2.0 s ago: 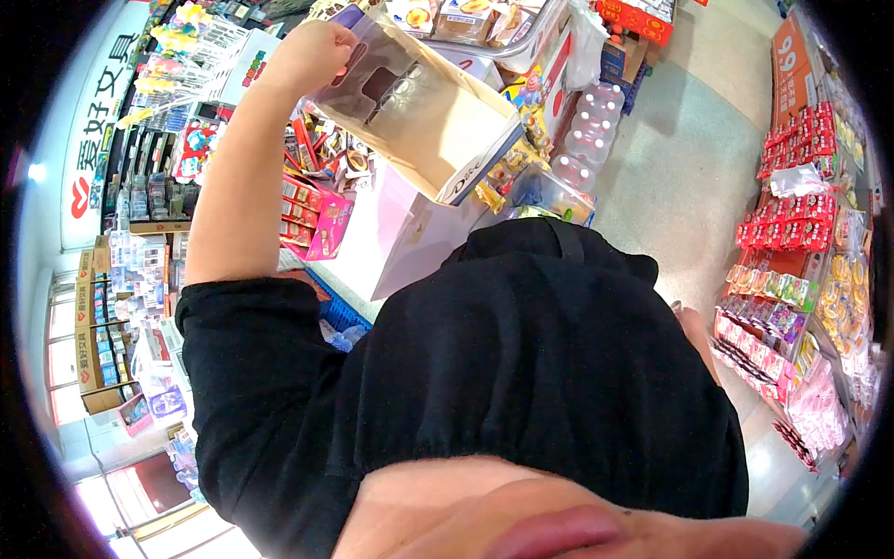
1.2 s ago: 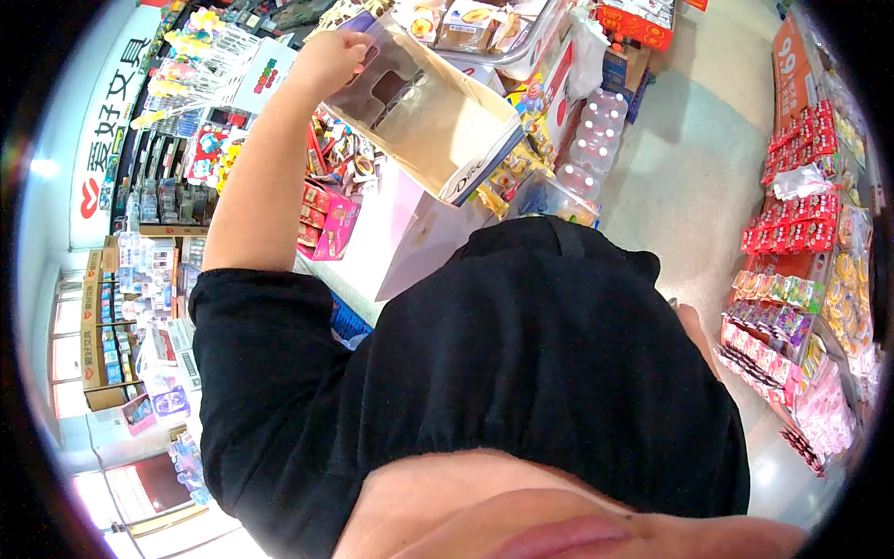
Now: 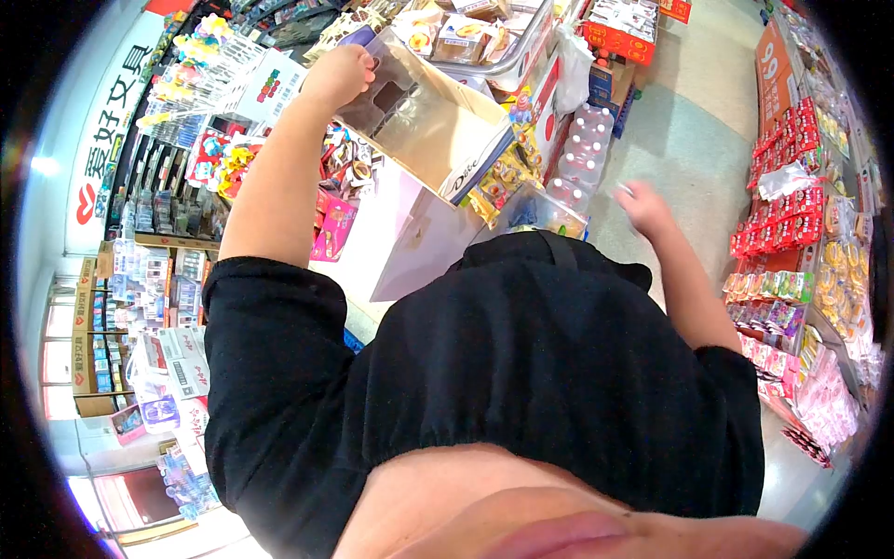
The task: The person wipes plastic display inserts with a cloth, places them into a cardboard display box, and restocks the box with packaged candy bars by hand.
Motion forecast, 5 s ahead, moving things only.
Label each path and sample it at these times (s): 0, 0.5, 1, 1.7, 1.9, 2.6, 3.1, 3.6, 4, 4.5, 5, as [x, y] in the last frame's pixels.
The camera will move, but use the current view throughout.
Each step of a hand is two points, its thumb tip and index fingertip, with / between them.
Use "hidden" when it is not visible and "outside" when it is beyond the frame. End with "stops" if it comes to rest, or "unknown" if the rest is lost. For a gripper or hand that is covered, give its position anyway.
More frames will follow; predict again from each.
Dove cardboard display box: [427, 126] [425, 124] [419, 123] [407, 121] [410, 130] [394, 141] [394, 141] [410, 127] stops
clear plastic insert with slot: [387, 91] [387, 92] [382, 91] [357, 78] [357, 77] [342, 91] [377, 111] [367, 80] [346, 79] [367, 80] [374, 82]
white wiping cloth: [623, 190] hidden hidden hidden hidden [491, 71] hidden hidden hidden hidden hidden
left hand: [367, 65]/[370, 71] [368, 72]/[361, 70] [361, 66]/[359, 73] [331, 80]/[336, 90] [332, 69]/[334, 76] [369, 101]/[370, 88] [361, 113]/[351, 72] [343, 81]/[348, 71] [330, 54]/[328, 54] [357, 51]/[357, 55] [362, 56]/[360, 61]
right hand: [613, 195]/[620, 193] [482, 163]/[488, 153] [483, 160]/[485, 158] [478, 158]/[482, 158] [476, 164]/[481, 165] [438, 46]/[435, 42] [401, 91]/[405, 83] [473, 158]/[461, 132] [476, 166]/[477, 160] stops

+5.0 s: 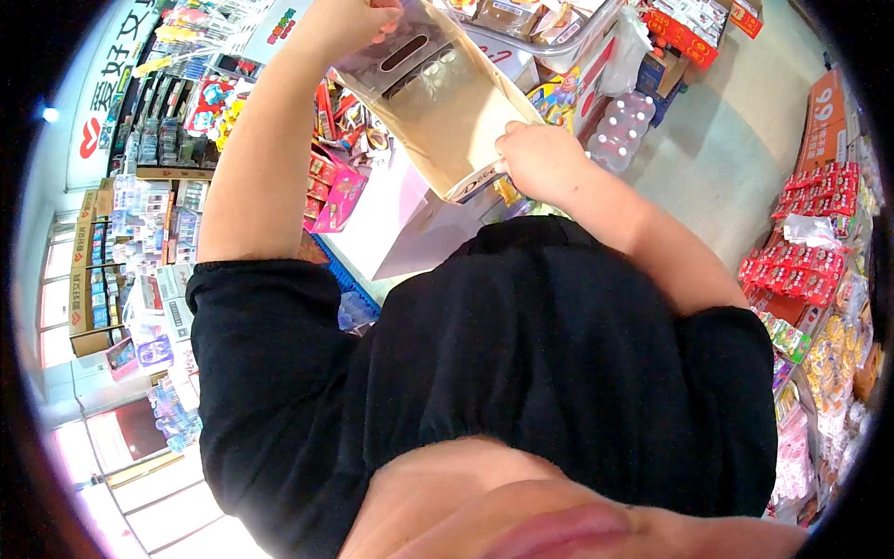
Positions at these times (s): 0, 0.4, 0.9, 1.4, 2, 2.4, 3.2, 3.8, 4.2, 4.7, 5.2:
clear plastic insert with slot: [400, 53] [397, 53] [399, 54] [400, 53] [406, 54] [419, 66] [407, 52] [405, 54] [402, 54] [406, 55] [398, 59]
left hand: [388, 21]/[385, 24] [379, 24]/[380, 26] [387, 21]/[385, 21] [394, 20]/[390, 22] [396, 23]/[395, 25] [422, 30]/[420, 35] [406, 10]/[404, 19] [406, 12]/[404, 21] [402, 15]/[402, 20] [415, 23]/[414, 22] [349, 88]/[298, 76]
right hand: [511, 163]/[513, 159] [512, 163]/[513, 159] [516, 165]/[513, 160] [516, 164]/[513, 160] [518, 169]/[513, 161] [516, 167]/[514, 160] [514, 165]/[511, 160] [513, 163]/[513, 158] [511, 160]/[511, 156] [510, 160]/[510, 156] [482, 99]/[484, 89]

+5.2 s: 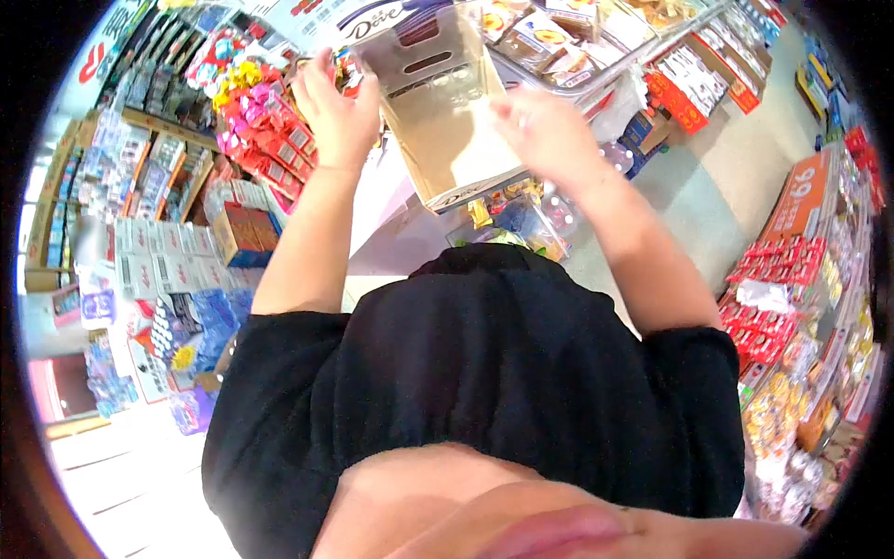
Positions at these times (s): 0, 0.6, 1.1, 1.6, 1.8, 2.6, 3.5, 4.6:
Dove cardboard display box: [444, 123] [447, 121] [450, 123] [448, 122] [446, 123] [439, 118] hidden [410, 140]
clear plastic insert with slot: [426, 63] [410, 66] [418, 75] [432, 97] [431, 94] [437, 90] [419, 92] [423, 99]
white wiping cloth: hidden hidden hidden hidden hidden [453, 73] hidden [602, 227]
left hand: [371, 78]/[328, 51] [393, 122]/[387, 93] [394, 120]/[396, 101] [392, 116]/[393, 102] [391, 118]/[388, 98] [393, 122]/[378, 100] unknown
right hand: [496, 122]/[498, 113] [389, 60]/[393, 47] [391, 72]/[403, 61] [414, 95]/[419, 88] [410, 95]/[416, 86] [437, 81]/[443, 78] [419, 90]/[423, 87] [582, 182]/[584, 176]

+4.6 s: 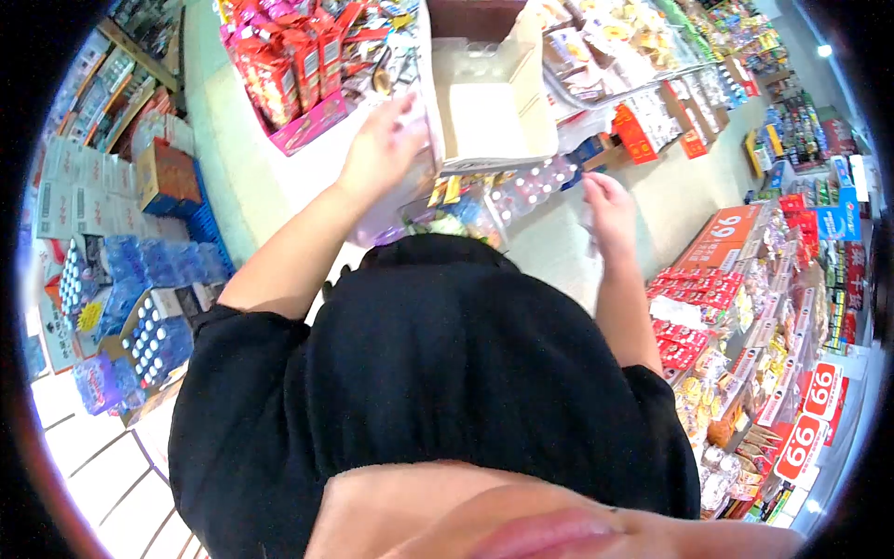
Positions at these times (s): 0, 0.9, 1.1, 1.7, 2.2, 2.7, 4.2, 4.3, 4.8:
plain clear plastic insert: hidden [363, 147] [367, 121] [451, 161] [489, 159] [487, 166] [485, 127] [482, 120] [463, 119]
white wiping cloth: [592, 224] [525, 255] [504, 207] [471, 166] [541, 153] [509, 168] [512, 115] [446, 155] [486, 157]
left hand: [412, 130]/[412, 98] [337, 165]/[345, 150] [323, 140]/[343, 133] [397, 201]/[417, 192] [421, 202]/[436, 193] [439, 203]/[450, 193] [437, 171]/[456, 154] [431, 162]/[449, 151] [423, 160]/[439, 139]
right hand: [586, 182]/[584, 178] [546, 233]/[534, 208] [512, 208]/[527, 158] [479, 172]/[481, 152] [564, 146]/[565, 113] [514, 167]/[509, 145] [513, 140]/[507, 109] [462, 181]/[453, 150] [518, 148]/[522, 129]

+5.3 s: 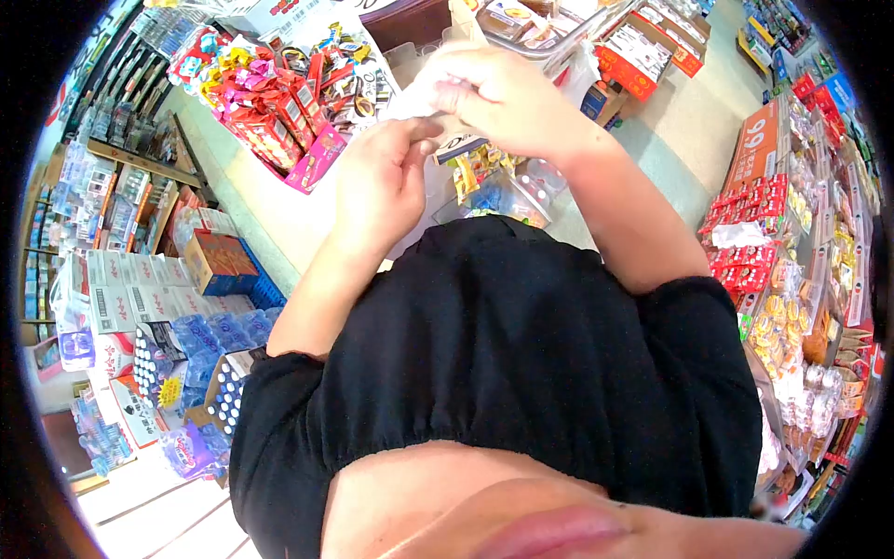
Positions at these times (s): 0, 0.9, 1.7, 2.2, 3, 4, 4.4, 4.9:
plain clear plastic insert: [440, 112] [434, 117] [411, 170] [443, 142] [451, 129] [407, 147] [393, 163] [400, 200]
white wiping cloth: [415, 98] [453, 109] [406, 158] [472, 83] [489, 60] [388, 237] [373, 237] [378, 194]
left hand: [419, 140]/[431, 127] [360, 110]/[439, 108] [387, 150]/[432, 134] [389, 150]/[432, 125] [398, 130]/[446, 114] [344, 90]/[401, 67] [323, 98]/[379, 63] [333, 115]/[386, 88]
right hand: [436, 86]/[433, 78] [474, 149]/[469, 121] [424, 181]/[407, 159] [473, 92]/[463, 76] [505, 61]/[500, 45] [408, 230]/[396, 221] [388, 235]/[380, 225] [395, 184]/[387, 176]

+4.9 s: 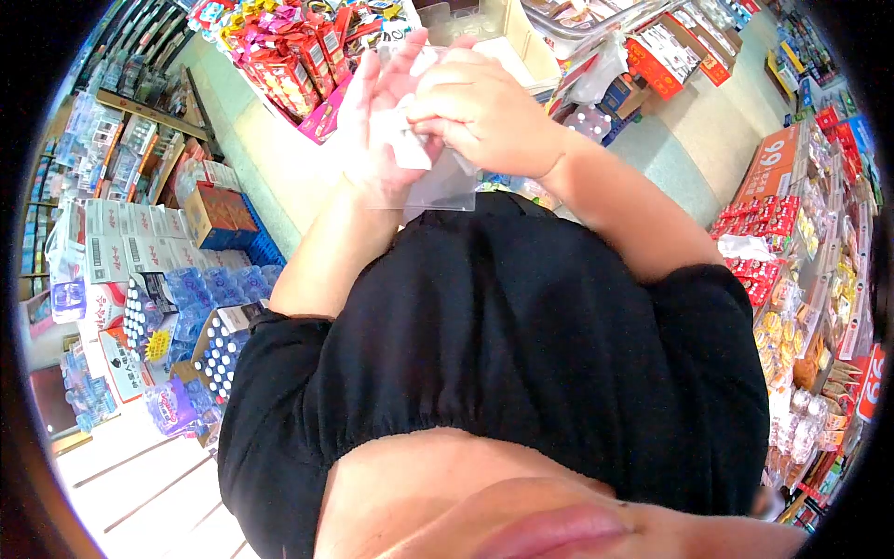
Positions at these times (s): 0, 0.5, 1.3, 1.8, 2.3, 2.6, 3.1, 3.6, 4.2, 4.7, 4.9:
plain clear plastic insert: [426, 147] [451, 140] [449, 122] [429, 55] [391, 41] [406, 31] outside [501, 17] [496, 22] [496, 30] [496, 30]
white wiping cloth: [404, 137] [418, 45] [436, 30] [471, 89] [490, 120] [520, 116] [630, 240] [645, 342] [640, 325] stops
left hand: [366, 52]/[427, 31] [371, 41]/[451, 11] [409, 52]/[432, 27] [425, 62]/[442, 76] [418, 61]/[436, 62] [462, 75]/[459, 47] outside [463, 16]/[479, 11] [458, 18]/[474, 17] stops
right hand: [424, 128]/[416, 119] [451, 59]/[440, 45] [447, 24]/[440, 22] [464, 44]/[458, 36] [480, 98]/[484, 88] [511, 76]/[514, 61] [645, 214]/[644, 217] [640, 350]/[635, 356] [637, 325]/[637, 328] [640, 325]/[641, 332] [640, 318]/[638, 326]

